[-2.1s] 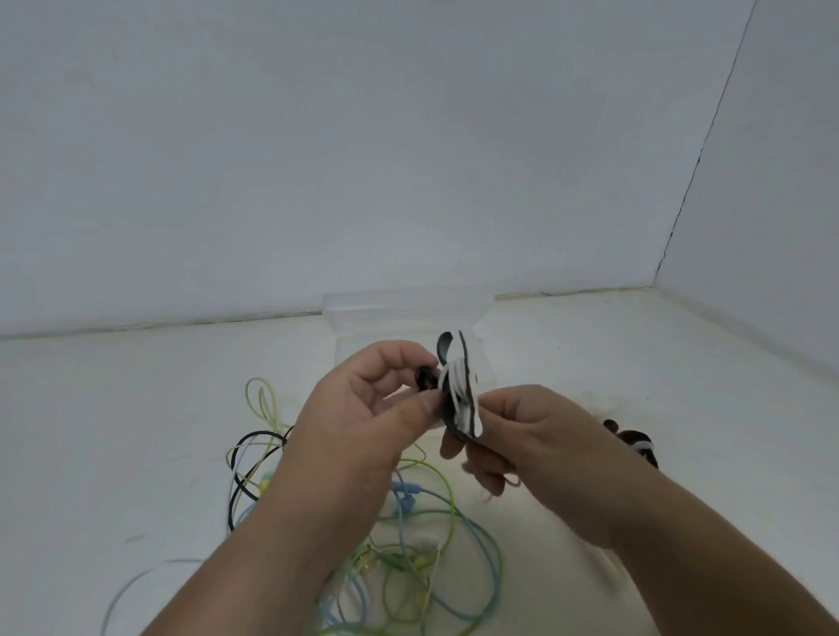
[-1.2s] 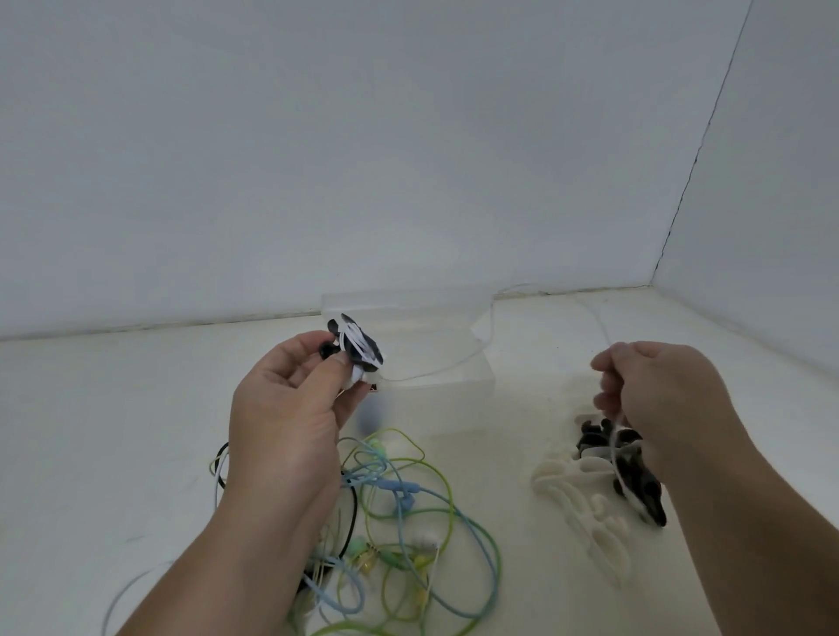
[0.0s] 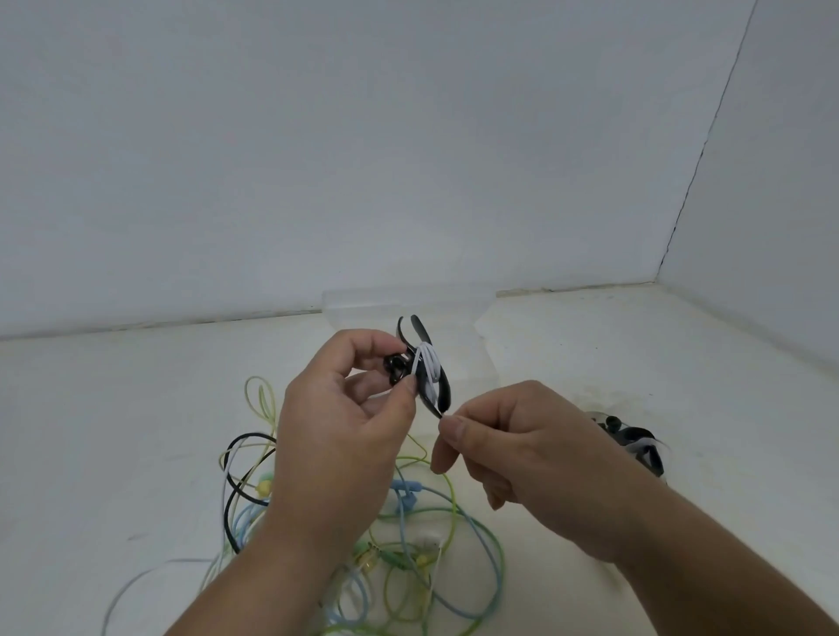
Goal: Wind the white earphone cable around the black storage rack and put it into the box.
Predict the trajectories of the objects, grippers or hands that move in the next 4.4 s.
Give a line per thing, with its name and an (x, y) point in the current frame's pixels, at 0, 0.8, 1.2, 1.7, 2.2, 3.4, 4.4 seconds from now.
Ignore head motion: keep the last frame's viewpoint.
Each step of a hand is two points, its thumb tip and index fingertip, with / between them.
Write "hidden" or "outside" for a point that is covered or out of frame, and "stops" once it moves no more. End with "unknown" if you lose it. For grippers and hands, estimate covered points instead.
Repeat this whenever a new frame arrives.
black cable storage rack: (421, 367) (452, 404) (458, 420) (494, 445) (433, 373) (450, 409) (464, 388)
white earphone cable: (429, 366) (463, 407) (468, 420) (503, 445) (437, 371) (459, 409) (471, 391)
left hand: (416, 375)/(411, 353) (439, 407)/(460, 399) (447, 420)/(466, 414) (473, 447)/(492, 434) (426, 384)/(424, 359) (445, 414)/(459, 402) (470, 407)/(451, 373)
right hand: (436, 417)/(435, 476) (478, 377)/(479, 422) (491, 413)/(506, 460) (511, 350)/(508, 391) (455, 419)/(443, 462) (485, 400)/(476, 440) (477, 391)/(484, 437)

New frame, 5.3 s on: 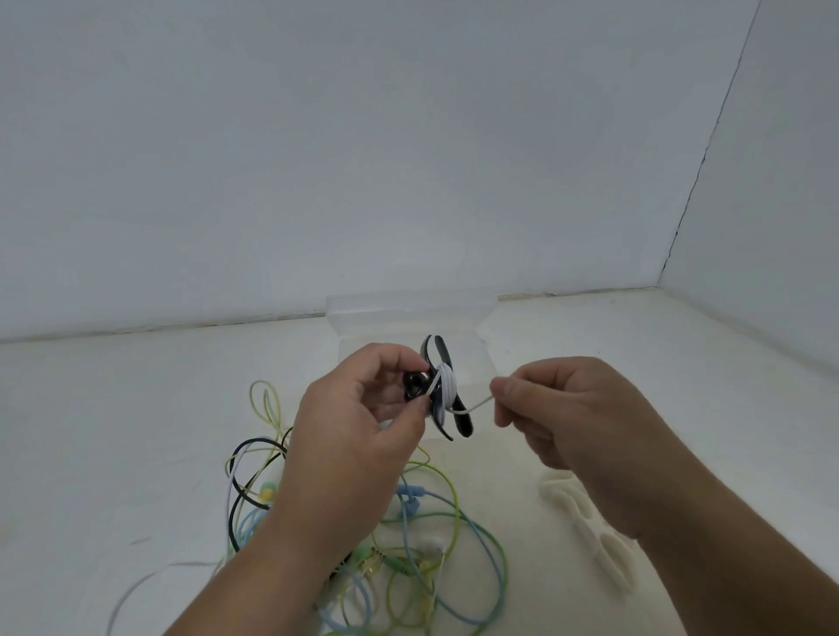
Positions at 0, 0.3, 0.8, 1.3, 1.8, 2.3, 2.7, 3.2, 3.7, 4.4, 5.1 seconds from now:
black cable storage rack: (438, 386) (459, 426) (497, 439) (423, 375) (433, 393) (479, 441) (496, 447) (438, 370) (428, 379) (407, 372) (449, 398)
white earphone cable: (447, 388) (469, 428) (506, 440) (429, 373) (444, 393) (488, 442) (505, 447) (444, 371) (435, 378) (414, 372) (460, 400)
left hand: (433, 398)/(440, 376) (458, 427)/(472, 414) (486, 452)/(488, 419) (416, 384)/(408, 360) (435, 402)/(435, 385) (462, 446)/(474, 427) (487, 463)/(490, 431) (449, 397)/(425, 364) (424, 390)/(421, 360) (399, 377)/(397, 365) (436, 404)/(456, 392)
right hand: (488, 384)/(497, 434) (490, 399)/(477, 432) (495, 368)/(511, 422) (445, 433)/(439, 480) (465, 399)/(463, 442) (502, 367)/(510, 416) (501, 362)/(516, 404) (458, 418)/(449, 464) (456, 418)/(452, 457) (456, 412)/(459, 467) (459, 402)/(462, 450)

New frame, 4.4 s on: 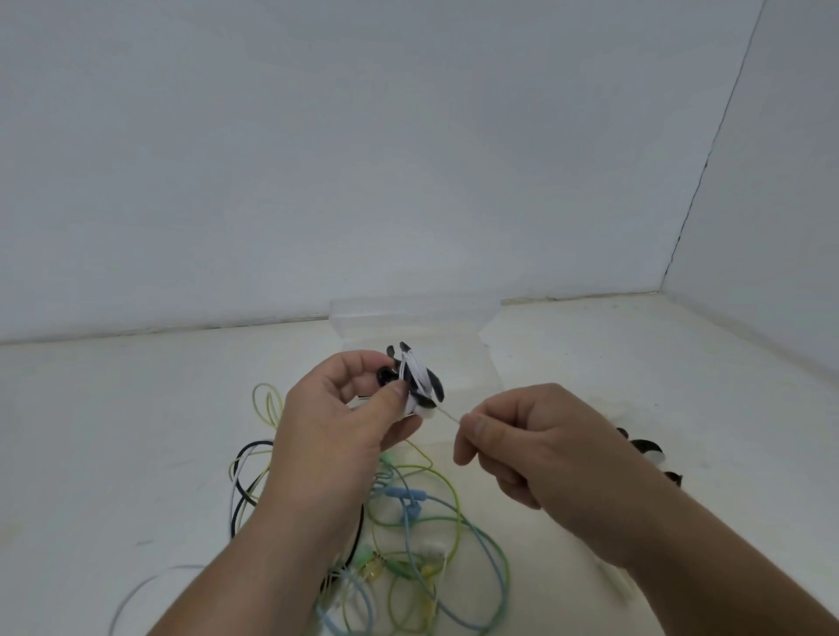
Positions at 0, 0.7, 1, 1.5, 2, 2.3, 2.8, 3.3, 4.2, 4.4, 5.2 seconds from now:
black cable storage rack: (410, 376) (452, 402) (453, 406) (447, 405) (454, 402) (454, 398) (478, 407) (463, 418) (461, 426) (450, 414) (436, 368)
white earphone cable: (417, 376) (463, 405) (462, 403) (427, 412) (432, 416) (430, 412) (464, 462) (459, 442) (466, 456) (456, 448) (426, 387)
left hand: (402, 381)/(400, 369) (439, 408)/(459, 396) (440, 406)/(472, 363) (460, 423)/(463, 380) (463, 418)/(479, 384) (459, 414)/(471, 389) (465, 412)/(463, 415) (457, 417)/(439, 409) (451, 396)/(462, 409) (464, 424)/(456, 410) (433, 368)/(404, 369)
right hand: (459, 416)/(462, 472) (462, 406)/(464, 455) (475, 399)/(475, 448) (457, 407)/(475, 453) (463, 406)/(475, 453) (450, 408)/(475, 437) (449, 431)/(463, 405) (462, 428)/(453, 370) (475, 414)/(471, 357) (466, 402)/(468, 370) (468, 429)/(458, 371)

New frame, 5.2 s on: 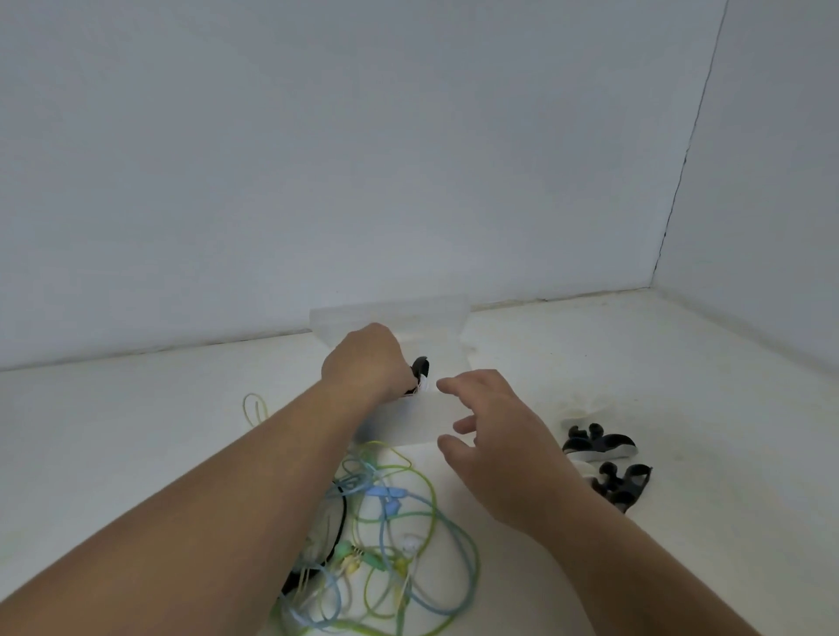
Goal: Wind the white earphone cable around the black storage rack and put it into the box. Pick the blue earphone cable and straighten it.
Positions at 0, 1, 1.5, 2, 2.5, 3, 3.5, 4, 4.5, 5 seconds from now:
black cable storage rack: (418, 372) (381, 397) stops
white earphone cable: (412, 391) (390, 403) (377, 410) stops
blue earphone cable: (388, 502) (388, 502) (371, 481) (348, 472) (320, 422) (322, 449) (331, 465) (372, 430) (381, 439) (356, 446)
tangle of green, yellow and black earphones: (343, 545) (343, 545) (343, 545) (300, 552) (298, 529) (288, 527) (287, 539) (302, 519) (300, 504) (301, 494)
left hand: (417, 372)/(388, 375) (381, 355)/(390, 363) (356, 446)/(356, 456) (332, 397)/(331, 416) (265, 371)/(273, 381) (266, 352)/(287, 361) (325, 385)/(330, 390) (344, 408)/(342, 436) (294, 368)/(296, 372) (286, 476)/(310, 405)
right hand: (443, 429)/(433, 375) (435, 443)/(439, 454) (416, 507)/(404, 500) (359, 556)/(392, 539) (401, 437)/(393, 461) (407, 462)/(405, 453) (373, 518)/(383, 517) (499, 344)/(525, 357) (416, 452)/(453, 472) (354, 469)/(441, 479)

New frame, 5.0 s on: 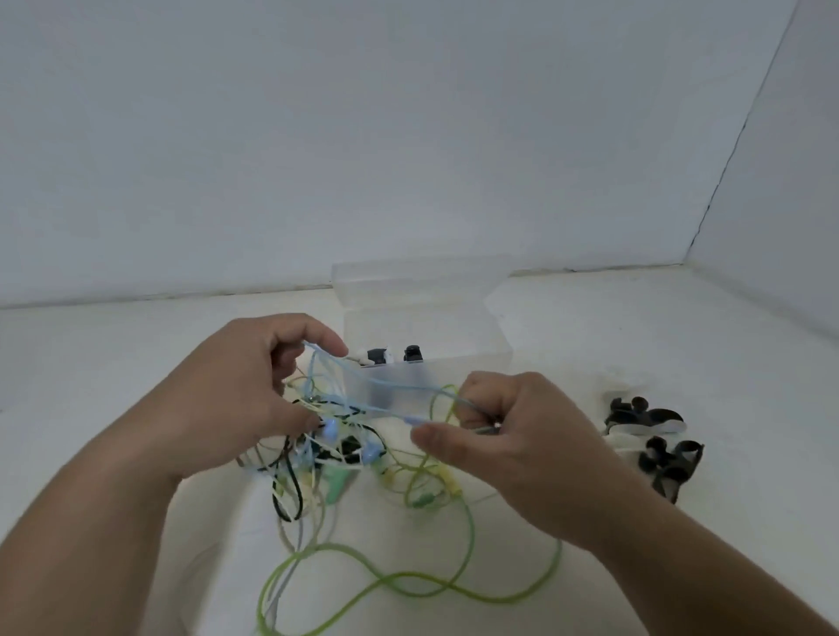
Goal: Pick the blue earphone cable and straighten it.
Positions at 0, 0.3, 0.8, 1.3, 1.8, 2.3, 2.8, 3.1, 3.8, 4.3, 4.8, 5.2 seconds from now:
blue earphone cable: (396, 405) (422, 432) (455, 352) (457, 359) (445, 354) (446, 394) (437, 388) (366, 405) (418, 354) (435, 364) (479, 329) (464, 332)
tangle of green, yellow and black earphones: (334, 452) (310, 429) (309, 451) (324, 498) (325, 482) (320, 484) (319, 470) (310, 469) (350, 436) (382, 481) (365, 427) (335, 434)
left hand: (319, 432)/(348, 358) (238, 358)/(270, 338) (266, 358)/(302, 313) (417, 373)/(424, 381) (372, 339)/(402, 356) (321, 336)/(336, 356) (369, 309)/(357, 327) (325, 292)/(323, 318) (319, 299)/(313, 325) (454, 404)/(424, 393) (324, 366)/(364, 357) (254, 338)/(262, 301)
right hand: (407, 428)/(500, 444) (413, 443)/(448, 475) (546, 303)/(529, 336) (551, 318)/(530, 343) (525, 364)/(572, 362) (586, 304)/(560, 352) (593, 303)/(571, 329) (534, 399)/(482, 329) (540, 310)/(548, 345) (520, 325)/(519, 368) (670, 277)/(676, 311) (608, 282)/(642, 312)

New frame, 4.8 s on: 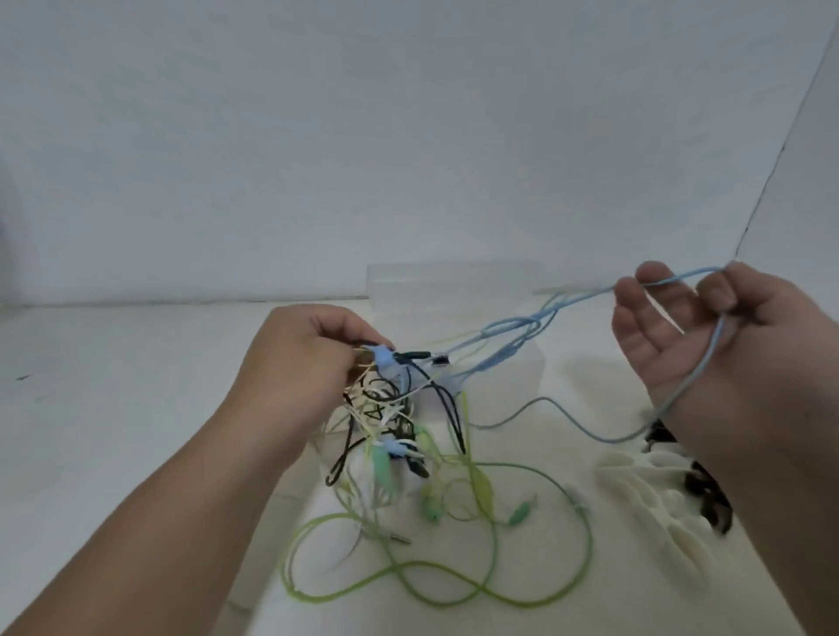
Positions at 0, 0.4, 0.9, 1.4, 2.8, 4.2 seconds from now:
blue earphone cable: (514, 330) (499, 333) (495, 369) (480, 344) (462, 406) (523, 383)
tangle of green, yellow and black earphones: (393, 426) (362, 435) (397, 492) (388, 463) (386, 501) (423, 470)
left hand: (355, 363)/(397, 353) (288, 332)/(298, 296) (492, 412)/(499, 358) (409, 321)/(403, 325) (457, 354)/(474, 373) (453, 332)/(452, 329)
right hand: (721, 276)/(728, 312) (652, 283)/(691, 312) (610, 285)/(638, 338) (667, 268)/(684, 312) (483, 404)/(441, 350) (588, 288)/(575, 321)

